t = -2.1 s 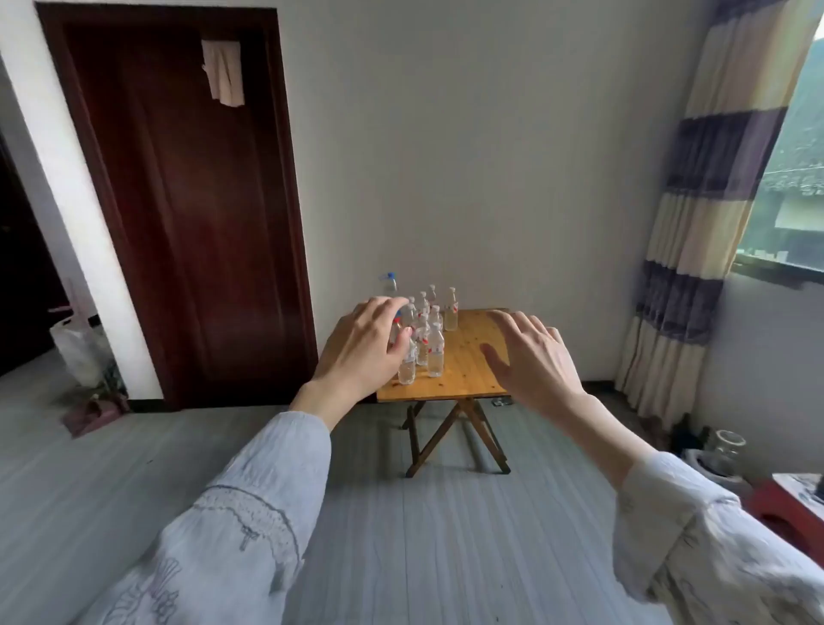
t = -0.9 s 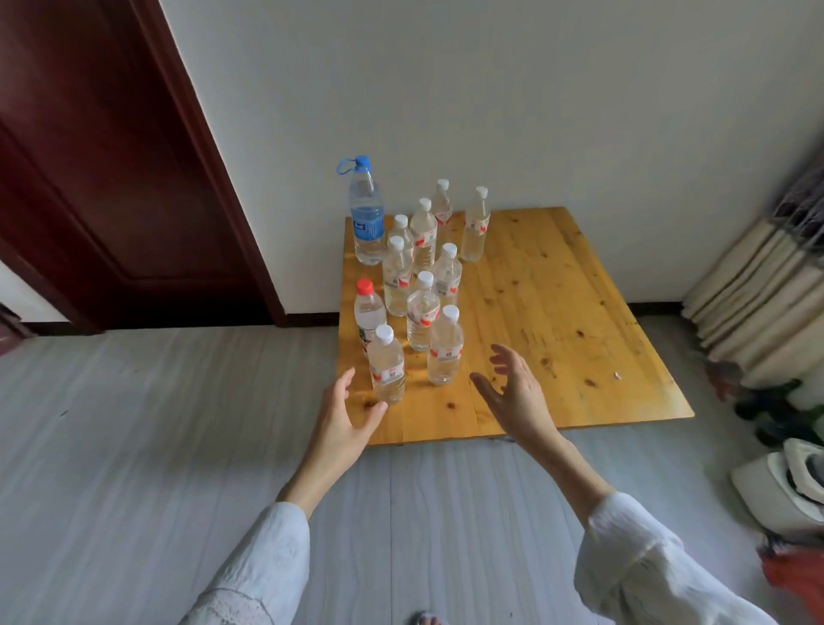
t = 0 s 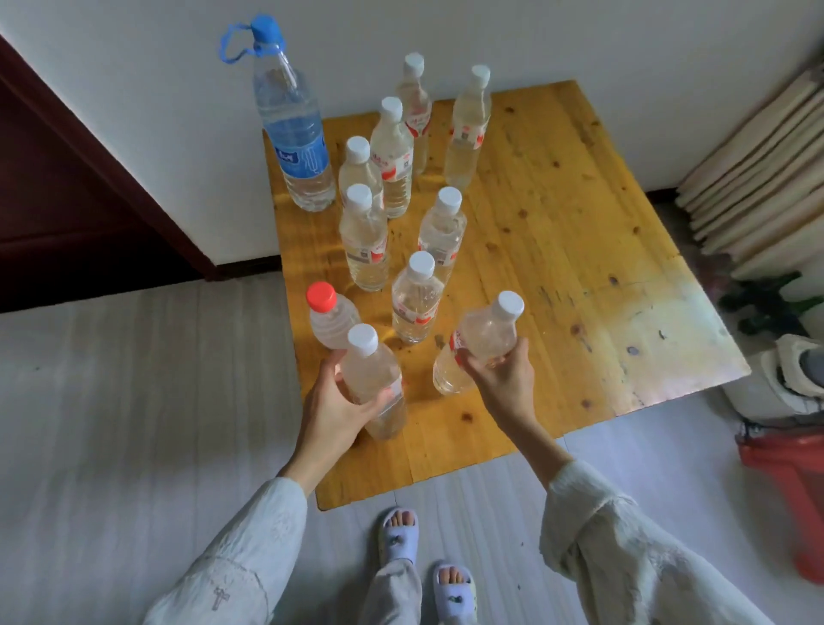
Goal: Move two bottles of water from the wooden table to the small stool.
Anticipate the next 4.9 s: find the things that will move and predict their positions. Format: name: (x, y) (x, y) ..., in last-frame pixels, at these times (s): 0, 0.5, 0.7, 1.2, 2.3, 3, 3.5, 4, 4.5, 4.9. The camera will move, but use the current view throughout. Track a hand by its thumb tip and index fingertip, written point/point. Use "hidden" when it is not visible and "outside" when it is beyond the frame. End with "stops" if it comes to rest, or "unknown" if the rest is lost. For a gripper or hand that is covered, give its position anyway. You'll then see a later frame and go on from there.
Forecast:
small white-capped water bottle: (373, 383) (632, 432) outside hidden hidden hidden hidden hidden hidden hidden
small white-capped water bottle: (476, 344) outside outside hidden hidden hidden hidden hidden hidden hidden
left hand: (397, 389)/(356, 342) (725, 486)/(695, 396) outside unknown
right hand: (456, 347)/(494, 335) outside outside unknown

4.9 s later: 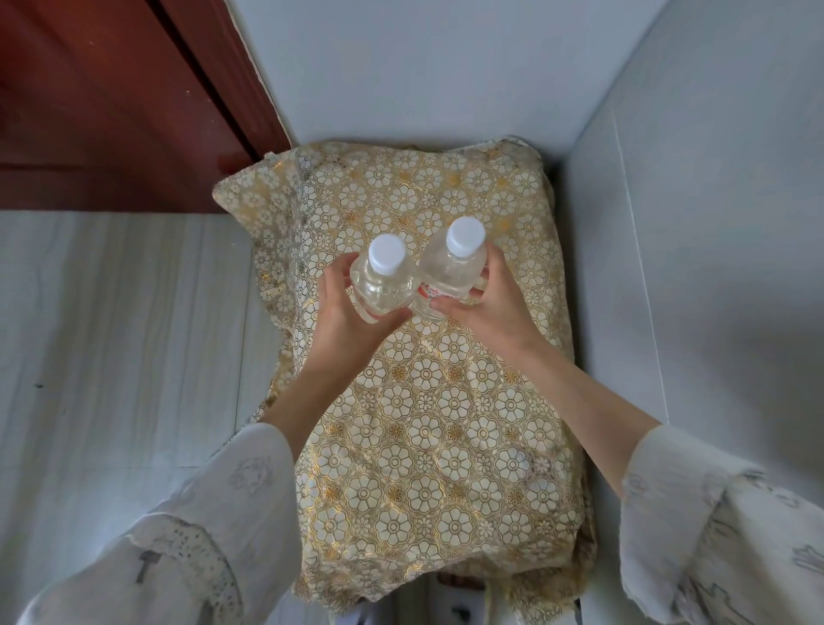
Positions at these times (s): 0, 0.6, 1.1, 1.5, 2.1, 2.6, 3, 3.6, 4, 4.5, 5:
left hand: (412, 312)/(360, 252) (300, 399)/(222, 323) unknown
right hand: (423, 300)/(467, 236) (410, 380)/(445, 293) unknown

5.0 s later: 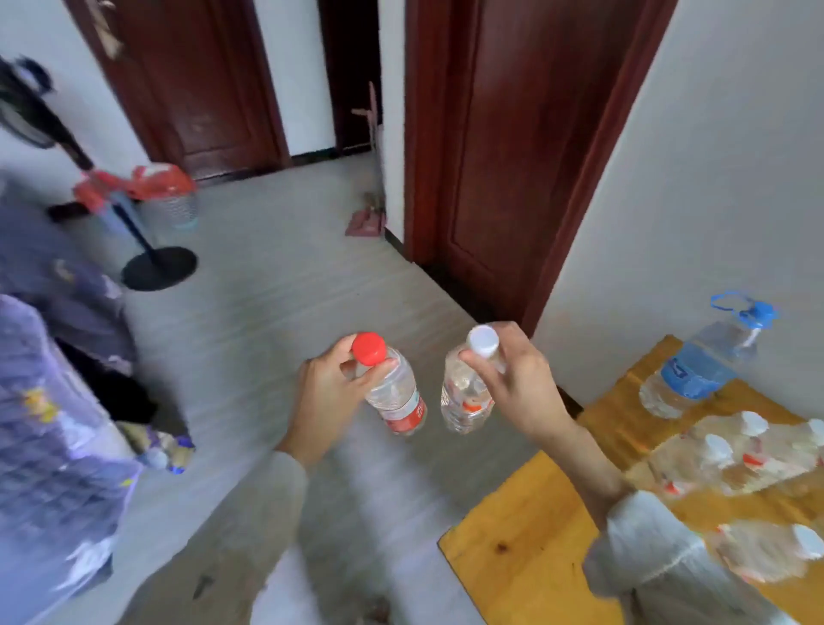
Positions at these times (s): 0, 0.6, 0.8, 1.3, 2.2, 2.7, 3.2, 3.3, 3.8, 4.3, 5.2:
small white-capped water bottle: (469, 381) outside hidden hidden hidden hidden hidden hidden hidden hidden hidden
right hand: (461, 350)/(479, 336) outside unknown

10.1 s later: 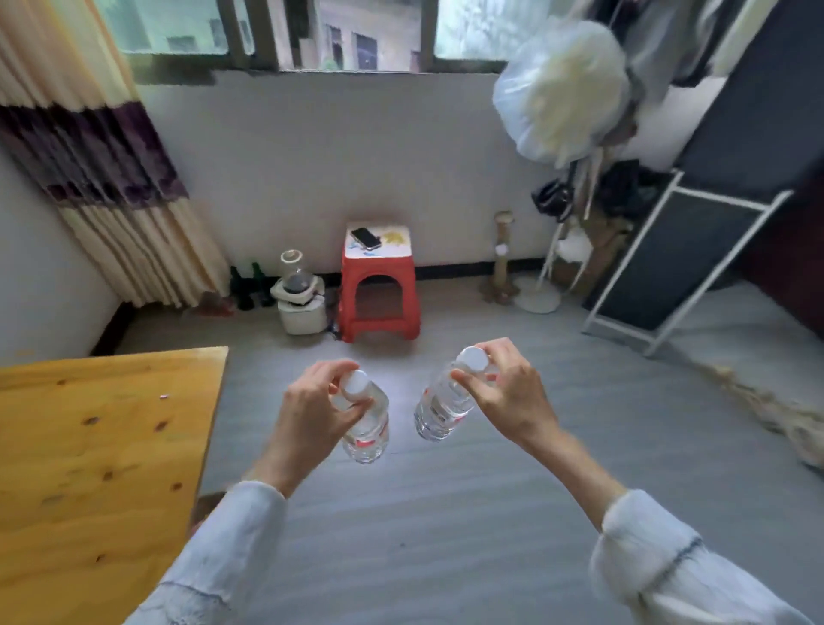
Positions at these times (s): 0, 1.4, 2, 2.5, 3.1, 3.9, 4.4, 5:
small white-capped water bottle: (363, 416) outside outside outside outside outside hidden hidden
small white-capped water bottle: (449, 396) outside outside outside outside outside outside hidden
left hand: (367, 408)/(356, 372) outside outside outside outside outside outside outside
right hand: (450, 369)/(466, 358) outside outside outside outside outside outside outside

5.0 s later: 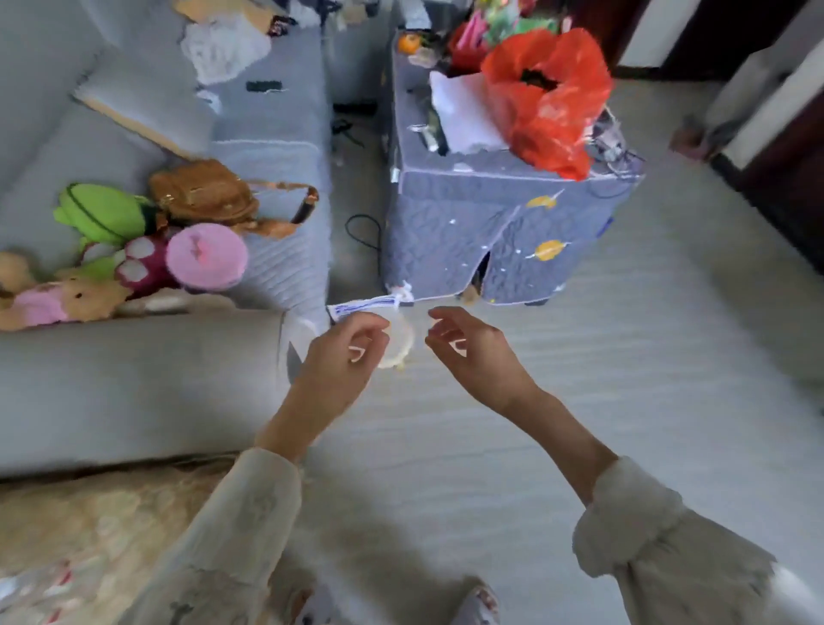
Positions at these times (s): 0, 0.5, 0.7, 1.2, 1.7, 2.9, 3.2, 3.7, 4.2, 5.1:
small white-capped water bottle: hidden outside outside outside outside outside outside outside outside (580, 585)
left hand: (382, 334)/(387, 329) outside outside outside outside outside outside outside outside outside
right hand: (428, 337)/(425, 314) outside outside outside outside outside outside outside outside outside

